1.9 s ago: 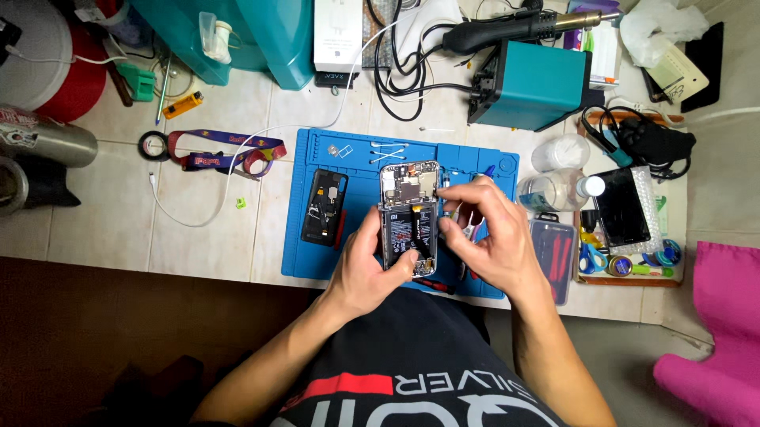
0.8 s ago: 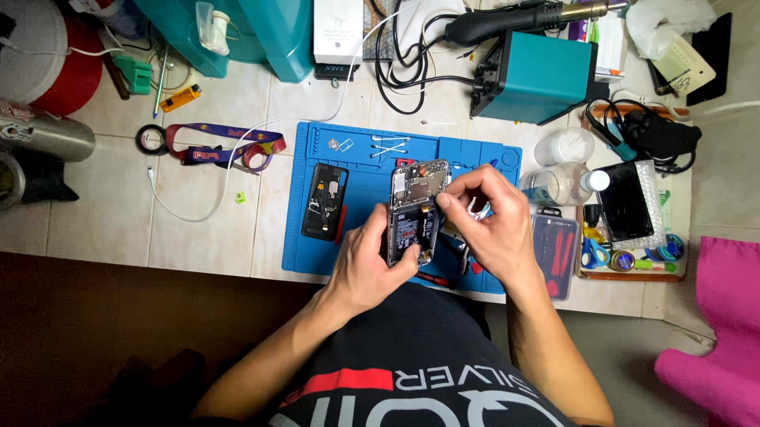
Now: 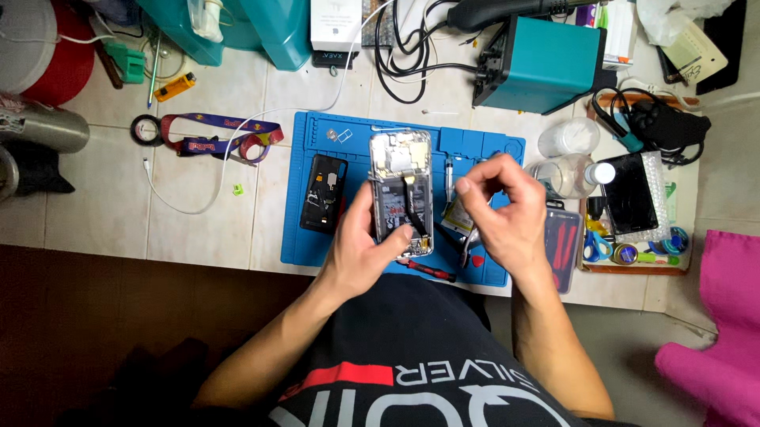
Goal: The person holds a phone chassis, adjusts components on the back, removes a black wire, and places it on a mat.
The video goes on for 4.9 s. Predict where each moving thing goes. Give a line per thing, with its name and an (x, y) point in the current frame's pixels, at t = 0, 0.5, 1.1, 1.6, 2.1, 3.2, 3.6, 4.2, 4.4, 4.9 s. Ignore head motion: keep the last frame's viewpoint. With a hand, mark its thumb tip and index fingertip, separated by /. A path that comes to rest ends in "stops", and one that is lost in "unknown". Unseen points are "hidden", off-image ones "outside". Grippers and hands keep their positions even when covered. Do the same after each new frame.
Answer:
opened phone chassis: (401, 193) (394, 183) (402, 188) (389, 183) (380, 172) (379, 168) (372, 164) (384, 163) stops
left hand: (408, 225)/(401, 187) (400, 215)/(392, 174) (406, 231)/(396, 184) (398, 218)/(390, 180) (393, 205)/(381, 166) (399, 208)/(384, 171) (394, 203)/(378, 172) stops
right hand: (459, 179)/(466, 187) (476, 196)/(479, 205) (433, 208)/(443, 187) (437, 206)/(443, 205) (462, 212)/(468, 210) (452, 231)/(461, 225) (495, 198)/(501, 196) (415, 213)/(421, 206) (417, 214)/(426, 204) (417, 225)/(425, 220)

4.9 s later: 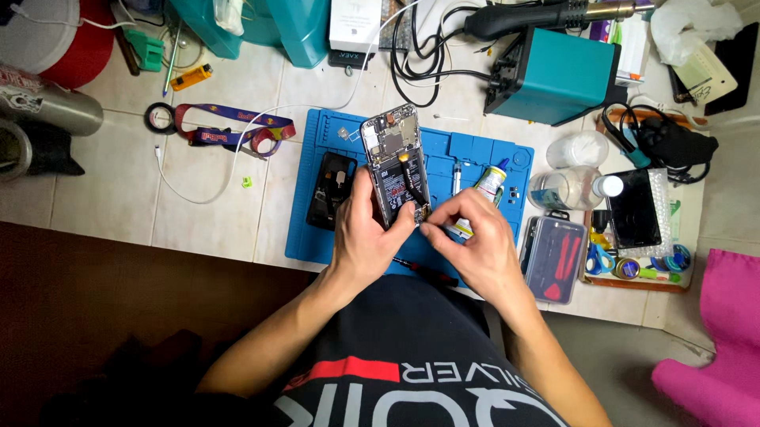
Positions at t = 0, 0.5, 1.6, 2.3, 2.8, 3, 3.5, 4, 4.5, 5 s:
opened phone chassis: (397, 166) (399, 169) (394, 171) (399, 170) (400, 170) (396, 172) (402, 178) (401, 179) (391, 172) (374, 164)
left hand: (407, 204)/(387, 174) (409, 206)/(389, 177) (403, 207)/(391, 179) (411, 206)/(391, 175) (411, 206)/(391, 179) (409, 207)/(389, 183) (415, 211)/(390, 191) (411, 211)/(392, 191) (407, 208)/(387, 188) (391, 199)/(370, 169)
right hand: (425, 227)/(432, 223) (421, 221)/(429, 224) (422, 235)/(439, 211) (427, 224)/(434, 220) (422, 221)/(440, 227) (425, 219)/(446, 226) (425, 219)/(440, 216) (421, 218)/(432, 210) (432, 212)/(452, 206) (429, 222)/(436, 207)

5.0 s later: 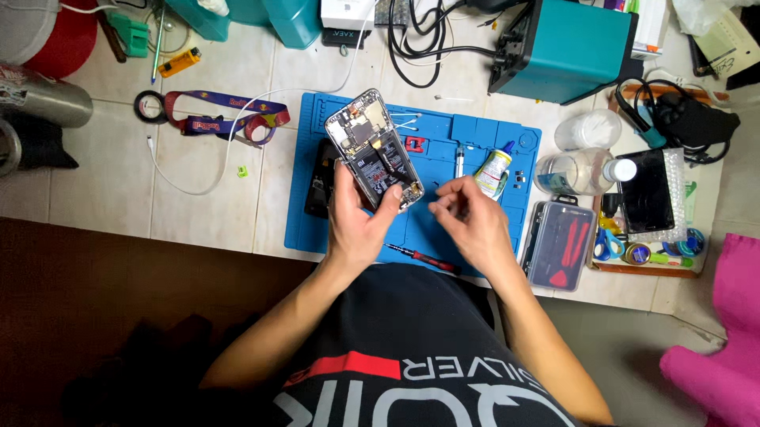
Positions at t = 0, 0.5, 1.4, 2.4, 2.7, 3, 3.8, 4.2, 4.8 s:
opened phone chassis: (374, 152) (362, 168) (386, 205) (383, 193) (379, 192) (384, 192) (399, 195) (394, 198) (393, 199)
thin black wire: hidden hidden hidden hidden hidden hidden (447, 163) (428, 178) (419, 182)
left hand: (392, 188)/(370, 157) (379, 193)/(361, 170) (388, 232)/(379, 209) (387, 221)/(386, 188) (385, 218)/(383, 188) (389, 216)/(386, 188) (402, 232)/(389, 197) (390, 237)/(374, 200) (388, 233)/(375, 199)
right hand: (432, 210)/(440, 194) (410, 224)/(420, 218) (411, 206)/(418, 202) (415, 215)/(428, 205) (423, 205)/(433, 202) (448, 193)/(450, 189) (447, 170)/(459, 153) (435, 173)/(448, 165) (428, 177)/(440, 175)

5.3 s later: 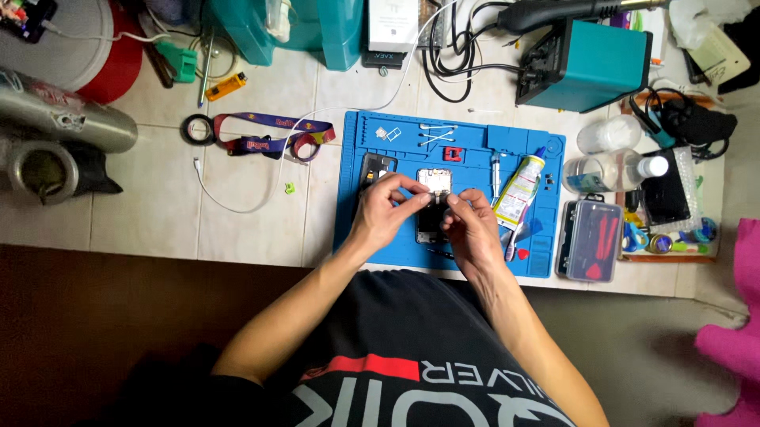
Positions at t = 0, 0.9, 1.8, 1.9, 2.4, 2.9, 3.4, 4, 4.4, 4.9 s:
opened phone chassis: (432, 206) (432, 206) (432, 206) (432, 206) (432, 206) (432, 206) (432, 206) (434, 211) (458, 205) (509, 199)
left hand: (428, 199)/(427, 192) (447, 196)/(445, 189) (402, 203)/(400, 205) (400, 205)/(398, 206) (384, 207)/(385, 205) (382, 213)/(382, 211) (412, 222)/(406, 215) (422, 217)/(409, 207) (437, 211)/(430, 200) (494, 197)/(492, 197)
right hand: (451, 197)/(461, 197) (455, 200)/(464, 194) (405, 206)/(406, 206) (400, 193)/(402, 198) (441, 195)/(436, 191) (453, 210)/(452, 205) (448, 217)/(458, 202) (440, 218)/(439, 214) (476, 214)/(466, 206) (528, 209)/(537, 171)

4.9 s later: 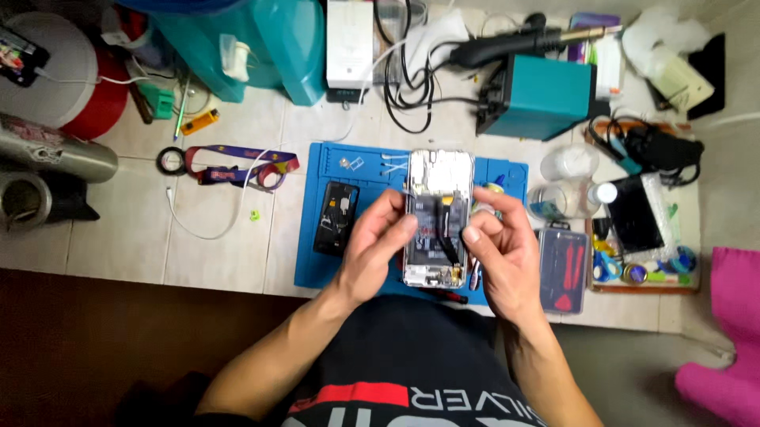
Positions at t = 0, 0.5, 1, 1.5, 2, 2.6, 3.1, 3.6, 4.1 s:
opened phone chassis: (437, 218) (429, 212) (418, 220) (416, 217) (407, 219) (412, 220) (410, 215) stops
left hand: (418, 217)/(424, 217) (424, 187)/(451, 186) (375, 184)/(455, 191) (381, 179)/(442, 184) (357, 179)/(443, 191) (363, 181)/(451, 192) (360, 181)/(444, 189) (356, 184)/(438, 173) (363, 183)/(443, 192)
right hand: (468, 230)/(478, 192) (460, 228)/(476, 189) (454, 232)/(472, 207) (461, 239)/(457, 227) (442, 278)/(445, 233) (452, 278)/(456, 240) (460, 277)/(461, 246) (459, 275)/(465, 254) (454, 272)/(467, 261)

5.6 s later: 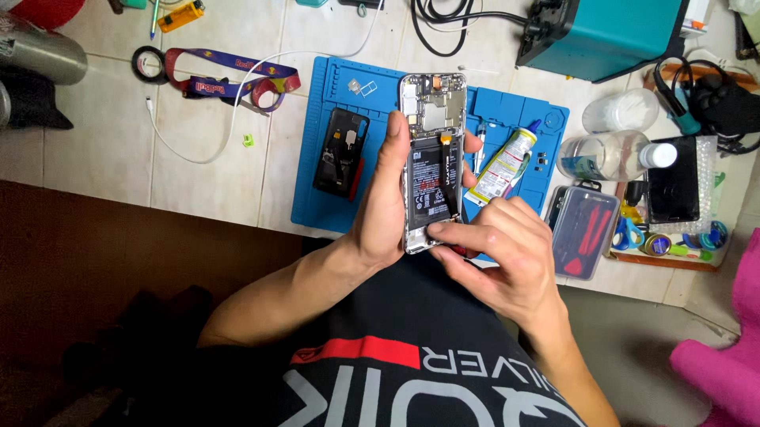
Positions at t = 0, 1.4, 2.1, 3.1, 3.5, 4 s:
left hand: (390, 119)/(470, 147) (391, 114)/(475, 138) (386, 115)/(477, 106) (386, 116)/(484, 106) (390, 116)/(489, 115) (384, 115)/(488, 100)
right hand: (432, 246)/(438, 225) (443, 253)/(469, 224) (466, 250)/(482, 227) (473, 251)/(489, 226) (472, 258)/(489, 226) (455, 271)/(491, 232)

